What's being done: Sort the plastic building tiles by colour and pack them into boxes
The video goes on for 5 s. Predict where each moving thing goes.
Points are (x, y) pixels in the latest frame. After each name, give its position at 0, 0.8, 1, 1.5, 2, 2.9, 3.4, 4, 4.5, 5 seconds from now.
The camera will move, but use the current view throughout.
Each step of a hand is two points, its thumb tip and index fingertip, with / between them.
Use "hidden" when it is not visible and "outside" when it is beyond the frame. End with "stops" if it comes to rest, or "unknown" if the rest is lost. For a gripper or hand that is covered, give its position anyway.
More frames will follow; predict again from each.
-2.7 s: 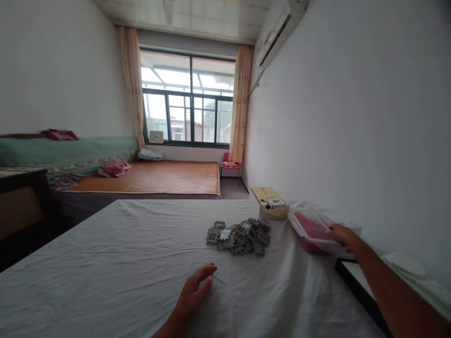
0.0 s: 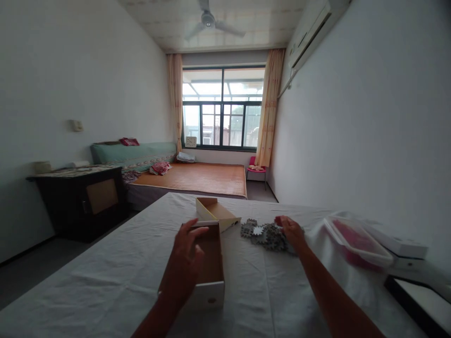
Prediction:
white cardboard box base: (201, 265) (201, 265) (209, 264) (231, 264) (232, 263) stops
bunch of grey plastic tiles: (269, 235) (269, 235) (275, 232) (270, 228) (272, 235) (283, 242) (227, 266) stops
left hand: (199, 247)/(208, 229) (175, 249)/(179, 239) (184, 256)/(189, 246) (207, 231)/(209, 223) (203, 230)/(205, 225) (205, 230)/(209, 225) stops
right hand: (281, 216)/(275, 219) (275, 240)/(262, 227) (275, 235)/(263, 227) (266, 228)/(260, 211) (269, 219)/(267, 211) (293, 232)/(291, 226) (227, 251)/(223, 229) (269, 244)/(262, 226) (277, 231)/(279, 219) (229, 260)/(223, 243)

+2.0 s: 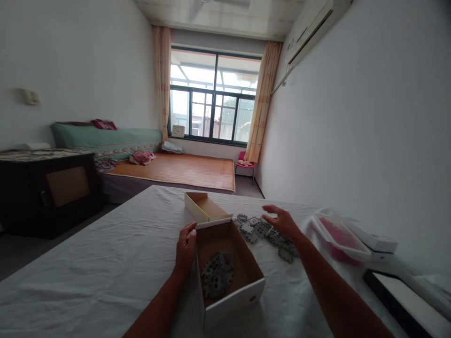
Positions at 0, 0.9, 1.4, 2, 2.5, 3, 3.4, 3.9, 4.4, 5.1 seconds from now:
bunch of grey plastic tiles: (266, 235) (273, 240) (221, 270) stops
right hand: (264, 218)/(261, 209) (284, 231)/(283, 225) (223, 256)/(218, 230) (261, 243)/(253, 224) (269, 230)/(271, 217) (225, 266)/(218, 247) (236, 234)/(231, 224) (259, 226)/(259, 217) unknown

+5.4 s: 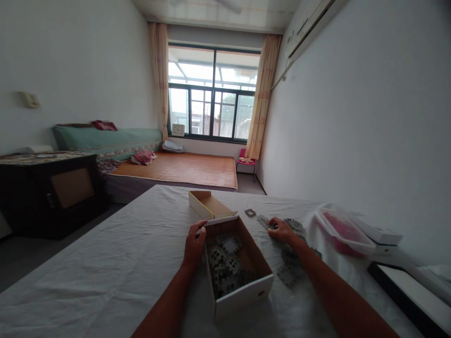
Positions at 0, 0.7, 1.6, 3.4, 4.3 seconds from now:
right hand: (269, 230)/(268, 226) (282, 271)/(276, 237) (293, 247)/(283, 231) (283, 231)/(274, 225) unknown

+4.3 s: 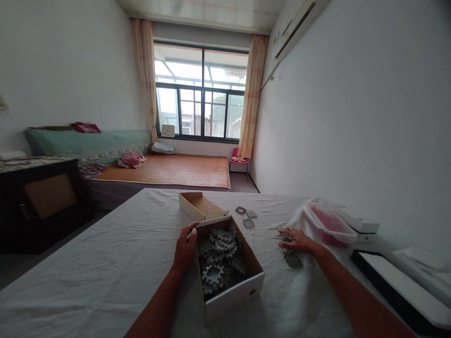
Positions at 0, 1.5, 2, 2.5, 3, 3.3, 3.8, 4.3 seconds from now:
yellow cartoon box lid: (202, 207) (202, 207) (202, 207) (202, 207) (202, 207) (202, 207) (193, 208) (232, 185)

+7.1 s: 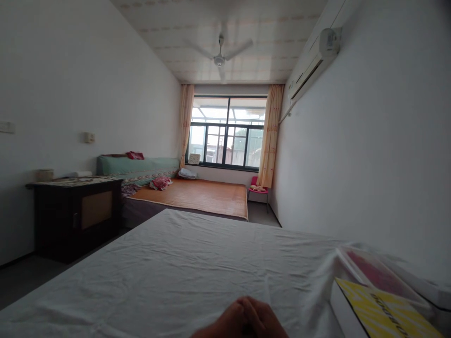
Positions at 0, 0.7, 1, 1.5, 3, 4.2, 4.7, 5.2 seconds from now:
yellow cartoon box lid: (384, 312) (384, 312) (384, 312) (384, 312) (384, 312) hidden (216, 274) (84, 286)
white cardboard box base: (352, 317) (352, 317) (352, 317) (352, 317) (352, 317) hidden (212, 322) (75, 324)
right hand: (245, 302)/(238, 320) (245, 310)/(233, 319) (246, 311)/(237, 325) (248, 309)/(236, 313) (252, 314)/(245, 311) unknown

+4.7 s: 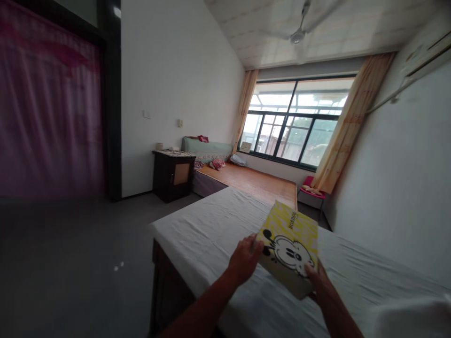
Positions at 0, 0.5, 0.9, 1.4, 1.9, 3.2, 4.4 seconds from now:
yellow cartoon box lid: (290, 239) (202, 214) stops
white cardboard box base: (288, 266) (200, 231) (201, 226) stops
flat black and white box: hidden hidden hidden hidden outside (233, 232) (233, 232)
left hand: (260, 245)/(262, 235) (177, 215)/(177, 213) (228, 223)/(231, 215) (334, 287)/(342, 284) (376, 333)/(385, 332) (323, 322)/(330, 313) outside/(386, 326)
right hand: (305, 258)/(306, 251) (215, 231)/(212, 228) (265, 274)/(255, 267) outside outside (327, 294)/(320, 269) outside

